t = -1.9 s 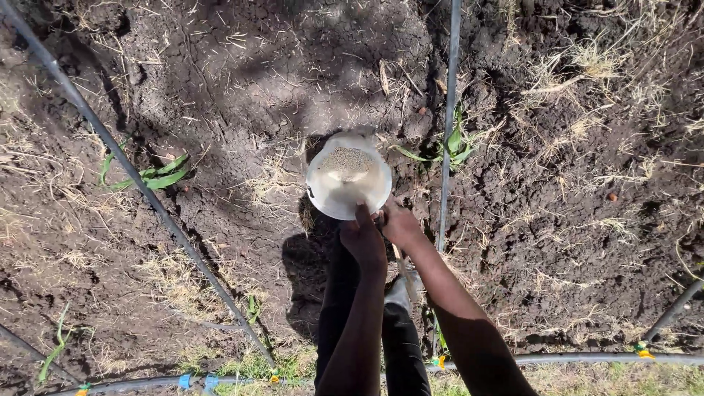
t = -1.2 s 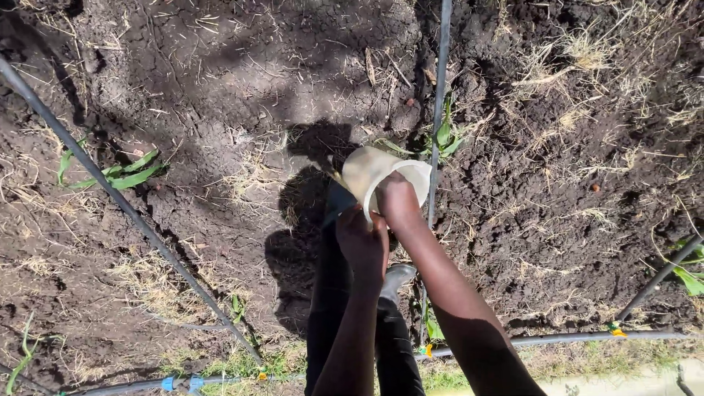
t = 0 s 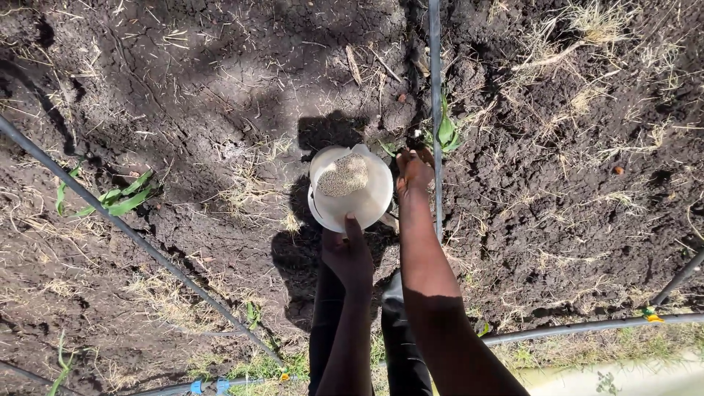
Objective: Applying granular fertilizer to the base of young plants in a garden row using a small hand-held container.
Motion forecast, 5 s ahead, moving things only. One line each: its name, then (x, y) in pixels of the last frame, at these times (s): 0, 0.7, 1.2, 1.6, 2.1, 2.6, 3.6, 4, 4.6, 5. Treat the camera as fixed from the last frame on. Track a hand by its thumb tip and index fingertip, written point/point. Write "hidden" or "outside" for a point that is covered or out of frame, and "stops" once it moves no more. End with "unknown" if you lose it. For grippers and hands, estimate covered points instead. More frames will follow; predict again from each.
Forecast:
white plastic fertilizer container: (351, 189) (358, 185) (364, 180) (355, 184) (353, 186) (353, 188) (353, 187) (352, 188) (355, 188) (358, 187)
right hand: (411, 154)/(418, 151) (410, 128)/(408, 137) (415, 127)/(424, 127) (425, 123)/(427, 140) (395, 140)/(414, 148) (414, 127)/(410, 151) (416, 137)/(412, 147) (407, 132)/(403, 158) (410, 135)/(408, 145) (395, 141)/(407, 141)

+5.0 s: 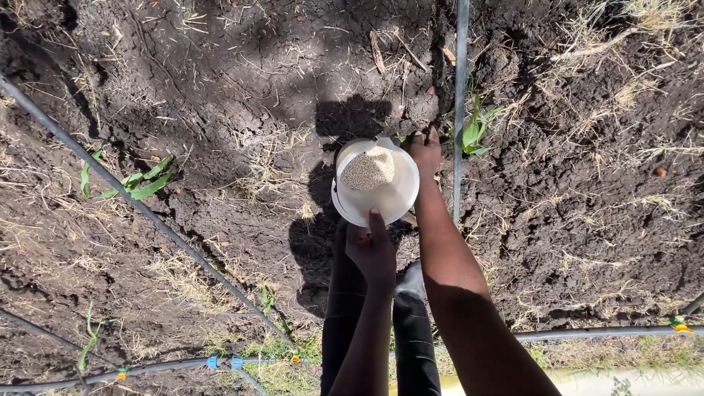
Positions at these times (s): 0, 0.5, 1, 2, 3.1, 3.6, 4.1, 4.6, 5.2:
white plastic fertilizer container: (376, 181) (379, 181) (381, 184) (393, 198) (370, 191) (373, 195) (396, 200) (368, 205) (361, 235)
wooden stick: (409, 219) (409, 219) (409, 219) (409, 219) (409, 219) (409, 219) (409, 219) (400, 207) (436, 255)
left hand: (373, 210)/(370, 207) (377, 206)/(375, 203) (379, 210)/(376, 207) (401, 224)/(407, 229) (377, 216)/(379, 214) (381, 220)/(383, 225) (403, 225)/(404, 226) (378, 230)/(388, 235) (354, 275)/(362, 269)
right hand: (416, 133)/(429, 134) (413, 136)/(426, 131) (415, 135)/(434, 127) (467, 202)/(487, 193) (425, 156)/(428, 160) (402, 159)/(419, 143) (502, 159)/(506, 151) (417, 203)/(430, 193) (440, 298)/(432, 282)

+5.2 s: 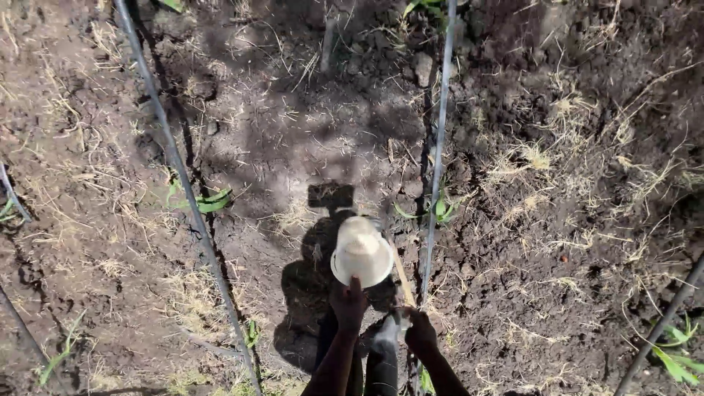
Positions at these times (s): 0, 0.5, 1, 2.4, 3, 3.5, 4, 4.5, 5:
white plastic fertilizer container: (362, 253) (261, 306) (290, 279) (381, 25) (367, 26) (369, 11) (365, 5) (374, 0) (372, 18)
wooden stick: (407, 290) (515, 355) (517, 334) (439, 83) (444, 107) (448, 59) (442, 57) (445, 51) (447, 113)
left hand: (354, 278)/(357, 279) (264, 327)/(268, 337) (283, 297)/(280, 306) (399, 32)/(411, 58) (390, 32)/(399, 51) (387, 16)/(393, 34) (386, 14)/(390, 33) (393, 9)/(395, 26) (389, 28)/(393, 47)
right hand: (407, 325)/(402, 311) (504, 386)/(511, 344) (510, 348)/(519, 322) (435, 56)/(447, 46) (444, 80)/(457, 47) (439, 64)/(444, 62) (442, 59)/(442, 53) (442, 67)/(441, 53) (438, 72)/(438, 62)

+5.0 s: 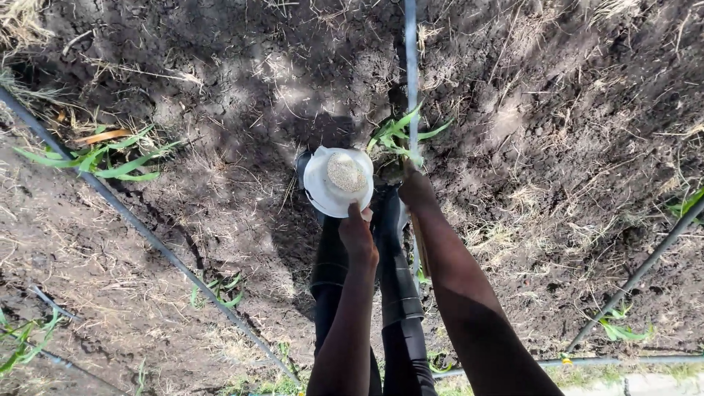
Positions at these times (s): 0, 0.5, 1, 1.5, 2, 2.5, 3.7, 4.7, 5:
white plastic fertilizer container: (339, 181) (337, 175) (338, 172) (339, 175) (343, 172) (373, 177) (335, 178) (316, 183) (312, 184)
wooden stick: (419, 231) (422, 239) (428, 238) (423, 242) hidden hidden (367, 205) (365, 201) (369, 215)
left hand: (357, 199)/(363, 202) (354, 195)/(364, 201) (353, 197)/(366, 204) (352, 197)/(365, 204) (347, 197)/(346, 198) (356, 206)/(356, 206) (337, 206)/(342, 208) (330, 206)/(341, 215) (327, 206)/(339, 215)
right hand: (407, 193)/(407, 173) (404, 199)/(406, 194) (403, 190)/(409, 190) (399, 195)/(401, 177) (380, 219)/(382, 220) (362, 179)/(364, 181) (375, 165)/(377, 172) (362, 204)/(367, 207) (367, 194)/(373, 194)

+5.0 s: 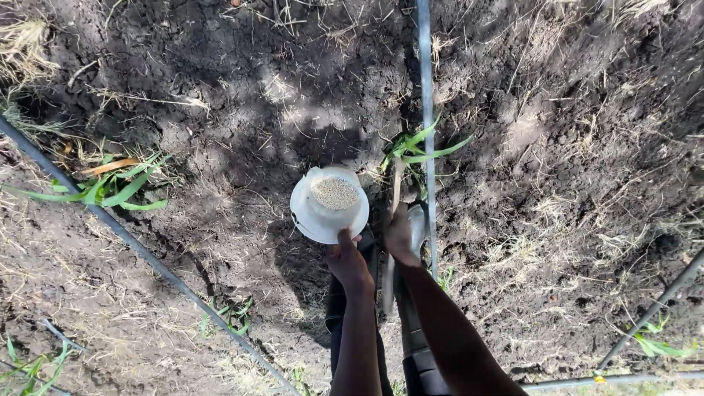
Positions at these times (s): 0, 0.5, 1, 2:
wooden stick: (392, 236) (402, 282) (395, 269) (406, 267)
right hand: (385, 211)/(391, 210) (411, 211)/(413, 217) (417, 201)/(421, 186) (415, 188)/(416, 191)

